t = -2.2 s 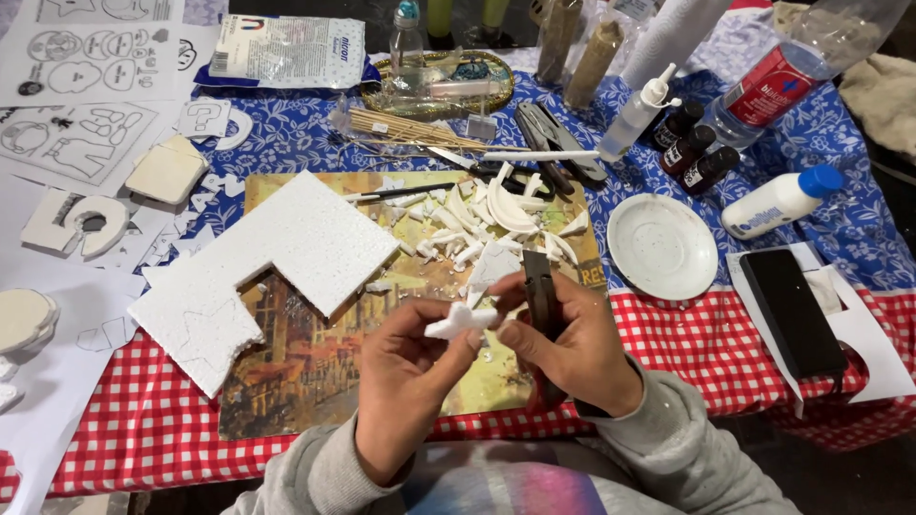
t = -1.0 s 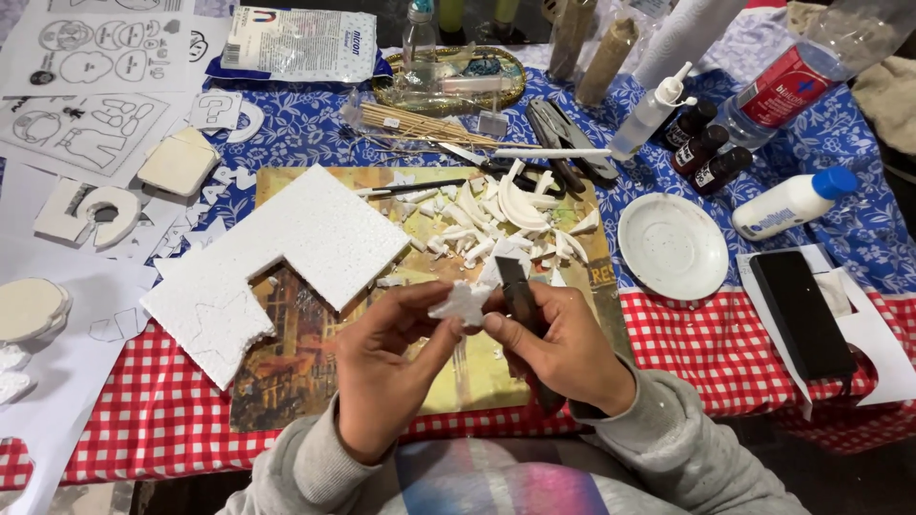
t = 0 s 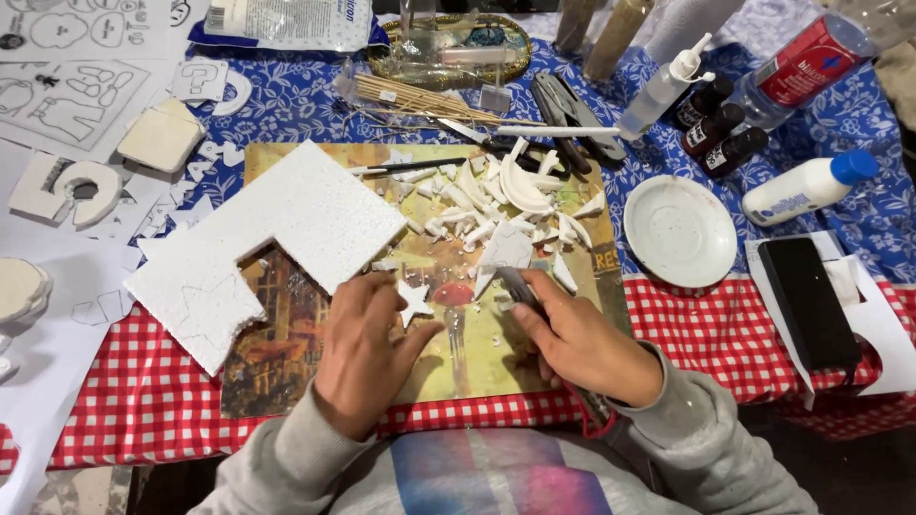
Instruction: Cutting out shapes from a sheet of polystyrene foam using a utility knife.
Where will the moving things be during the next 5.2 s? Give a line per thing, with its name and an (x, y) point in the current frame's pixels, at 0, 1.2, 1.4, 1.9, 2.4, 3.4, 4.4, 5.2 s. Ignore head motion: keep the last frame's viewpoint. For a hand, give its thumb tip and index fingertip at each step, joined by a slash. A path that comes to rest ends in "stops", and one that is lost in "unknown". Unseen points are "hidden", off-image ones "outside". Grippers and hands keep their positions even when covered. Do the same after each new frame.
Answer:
small white foam star: (414, 300) (427, 257) (428, 258) (428, 263) hidden hidden hidden (441, 284)
red and black utility knife: (551, 343) (491, 283) (491, 285) (480, 286) (513, 295) (493, 299) (478, 298) (518, 300)
left hand: (439, 330)/(399, 308) (437, 312)/(442, 272) (439, 314)/(443, 274) (438, 312)/(445, 276) (446, 301)/(443, 272) (438, 306)/(443, 271) (431, 315)/(443, 271) (452, 302)/(441, 262)
right hand: (517, 316)/(518, 289) (504, 316)/(494, 269) (503, 318)/(492, 270) (495, 323)/(485, 269) (526, 329)/(515, 280) (510, 334)/(496, 286) (500, 336)/(484, 289) (530, 330)/(519, 284)

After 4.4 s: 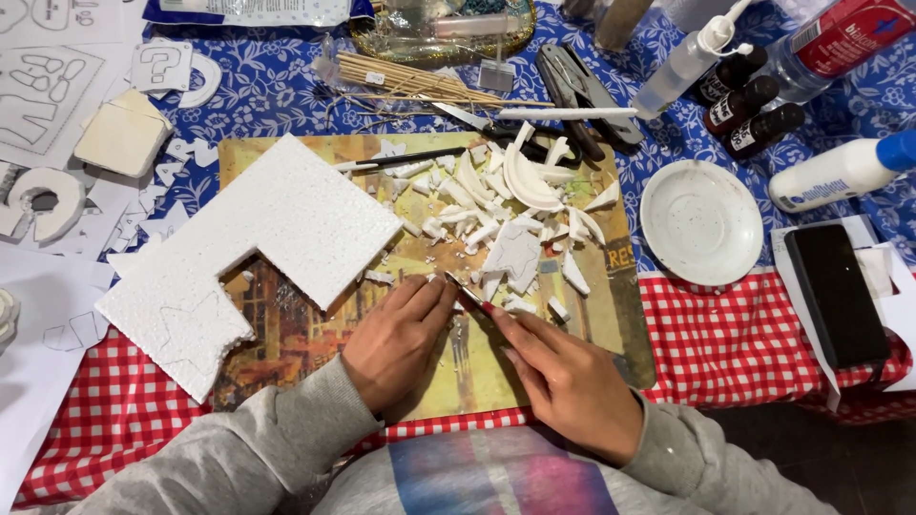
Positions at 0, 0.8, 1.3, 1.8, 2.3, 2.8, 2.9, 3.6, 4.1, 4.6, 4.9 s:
red and black utility knife: (490, 318) (533, 323) (506, 328) (500, 323) (498, 323) (497, 326) (507, 333) (521, 329) (503, 327) stops
left hand: (438, 333)/(450, 285) (461, 319)/(447, 275) (444, 316)/(446, 293) (442, 318)/(449, 285) (440, 323)/(451, 285) (439, 322)/(450, 283) (441, 322)/(449, 288) (447, 321)/(423, 279) (454, 319)/(450, 295) stops
right hand: (513, 358)/(496, 309) (546, 354)/(534, 306) (521, 363)/(509, 315) (517, 360)/(503, 309) (514, 359)/(500, 309) (516, 365)/(502, 317) (527, 373)/(513, 325) (532, 361)/(521, 315) (517, 364)/(504, 314) stops

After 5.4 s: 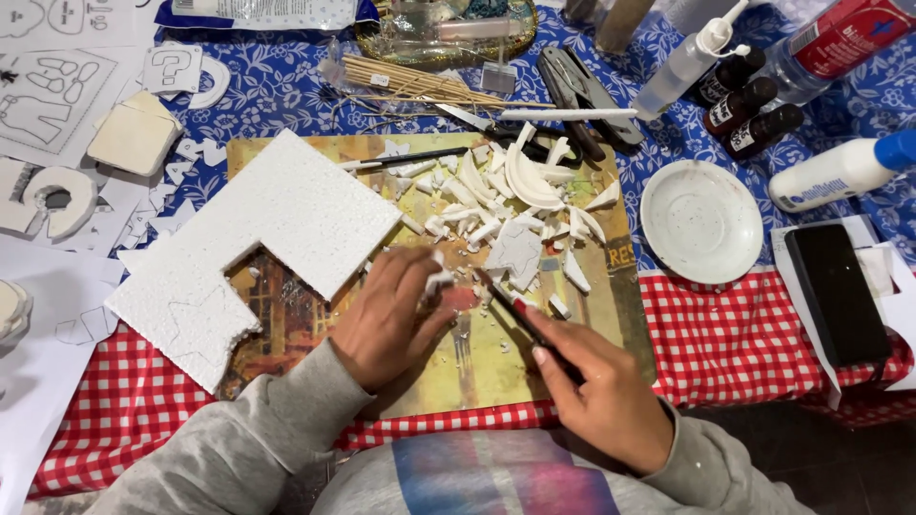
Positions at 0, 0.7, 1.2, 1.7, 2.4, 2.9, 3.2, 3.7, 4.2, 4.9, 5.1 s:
small white foam star: (434, 285) (437, 307) (479, 336) (475, 314) (489, 340) (498, 345) (500, 349) (502, 351) (503, 358) (504, 357) (489, 348)
red and black utility knife: (525, 325) (566, 319) (547, 271) (577, 282) (543, 373) (544, 375) (542, 372) (543, 369) (547, 367) (550, 361) (577, 365)
left hand: (453, 310)/(436, 264) (449, 324)/(451, 278) (497, 359)/(482, 271) (475, 336)/(462, 311) (477, 343)/(491, 328) (484, 347)/(502, 338) (486, 350)/(507, 334) (489, 356)/(506, 335) (494, 360)/(503, 341) (490, 359)/(505, 344) (485, 355)/(490, 333)
right hand: (538, 355)/(529, 307) (566, 338)/(559, 296) (505, 348)/(513, 325) (526, 327)/(526, 317) (557, 417)/(534, 354) (552, 412)/(534, 351) (548, 405)/(534, 346) (544, 405)/(536, 342) (545, 403)/(536, 339) (546, 398)/(540, 339) (564, 412)/(561, 349)

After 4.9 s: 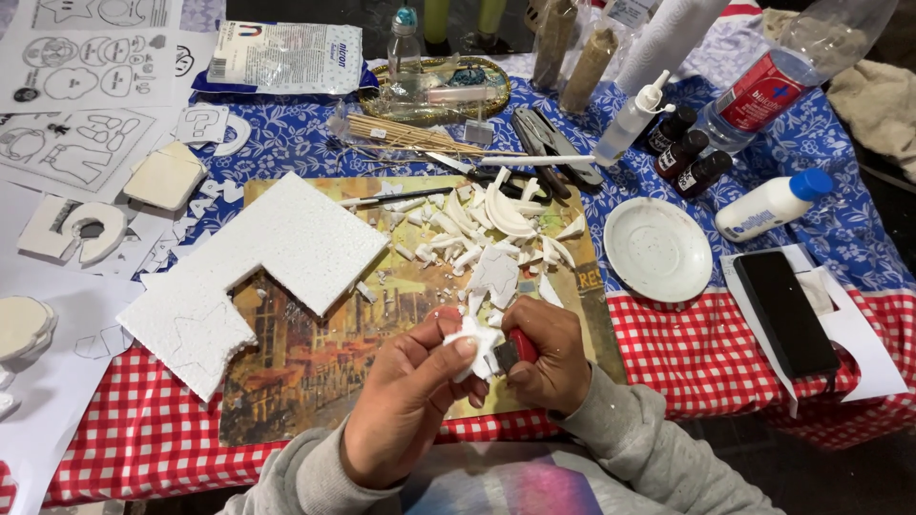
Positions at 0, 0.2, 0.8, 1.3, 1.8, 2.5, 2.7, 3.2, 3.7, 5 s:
small white foam star: (477, 342) (464, 337) (461, 316) (459, 308) (471, 319) (469, 322) (469, 324) (464, 317) (474, 323) (468, 326)
red and black utility knife: (518, 348) (543, 351) (550, 303) (544, 340) (542, 307) (538, 305) (536, 303) (530, 302) (540, 278) (542, 291)
left hand: (463, 341)/(478, 333) (459, 340)/(466, 325) (458, 331)/(453, 313) (455, 324)/(440, 305) (453, 322)/(455, 304) (435, 324)/(441, 302) (445, 320)/(454, 308) (450, 322)/(447, 287) (462, 333)/(459, 317) (456, 331)/(456, 313)
right hand: (512, 372)/(512, 334) (529, 387)/(531, 342) (501, 310)/(499, 313) (490, 335)/(491, 326) (485, 319)/(484, 316) (487, 318)/(487, 318) (487, 317)/(482, 326) (482, 316)/(478, 324) (499, 280)/(496, 294) (496, 313)/(489, 316)

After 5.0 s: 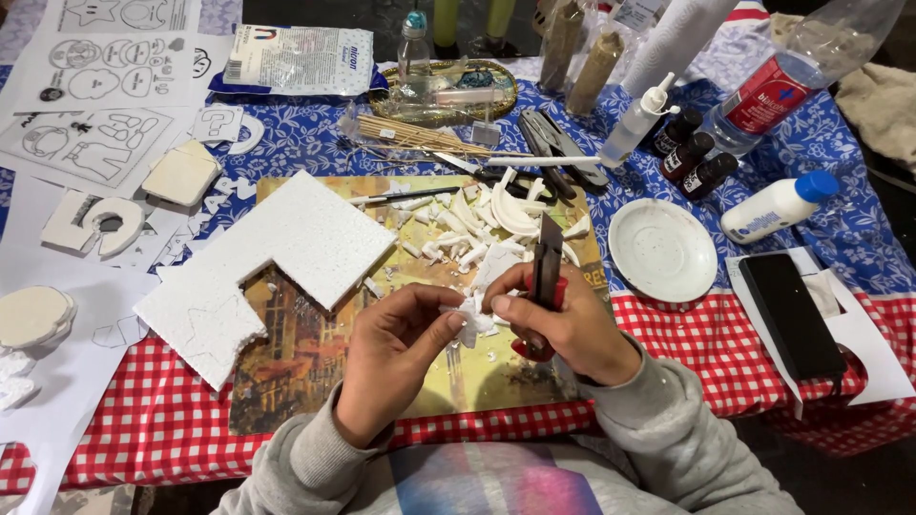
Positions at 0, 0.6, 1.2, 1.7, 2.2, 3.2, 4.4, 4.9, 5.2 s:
small white foam star: (472, 319) (477, 315) (463, 304) (471, 306) (443, 297) (182, 220) stops
red and black utility knife: (545, 283) (521, 284) (526, 279) (530, 278) (512, 300) (541, 273) (547, 277) (528, 293) (540, 295)
notched white polystyrene foam sheet: (265, 253) (265, 253) (265, 253) (265, 253) (265, 253) (265, 253) (236, 146) (399, 202) (495, 232)
left hand: (460, 322)/(461, 305) (465, 321)/(465, 304) (439, 300)/(442, 290) (426, 299)/(420, 262) (461, 319)/(448, 261) (214, 263)/(170, 234) (195, 241)/(179, 209) (372, 288)/(367, 262) (435, 316)/(444, 278)
right hand: (499, 304)/(493, 308) (494, 300)/(488, 307) (477, 301)/(477, 293) (483, 292)/(480, 292) (465, 305)/(470, 281) (513, 286)/(523, 269) (516, 297)/(524, 264) (522, 303)/(503, 295) (555, 302)/(522, 284)

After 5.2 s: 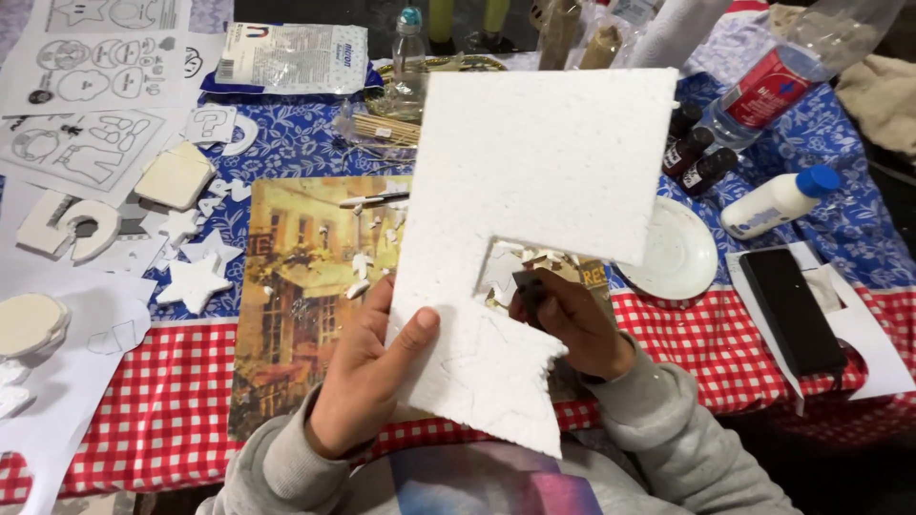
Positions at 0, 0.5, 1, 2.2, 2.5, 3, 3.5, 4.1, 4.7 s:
red and black utility knife: (532, 296) (533, 312) (523, 309) hidden hidden (539, 249) (551, 304) (566, 311) (496, 368)
notched white polystyrene foam sheet: (487, 233) (544, 255) (533, 252) (489, 204) (484, 204) (474, 194) (457, 187) (421, 174) (409, 186)
left hand: (428, 318)/(436, 280) (462, 321)/(486, 295) (456, 316)/(482, 284) (422, 281)/(448, 268) (417, 281)/(443, 266) (429, 287)/(438, 265) (430, 279)/(441, 264) (444, 312)/(435, 277) (475, 312)/(471, 288)
right hand: (547, 302)/(514, 285) (542, 319)/(518, 305) (540, 315)/(509, 308) (528, 303)/(494, 304) (526, 292)/(484, 292) (592, 255)/(505, 245) (521, 306)/(496, 256) (607, 249)/(551, 255) (505, 296)/(491, 264)

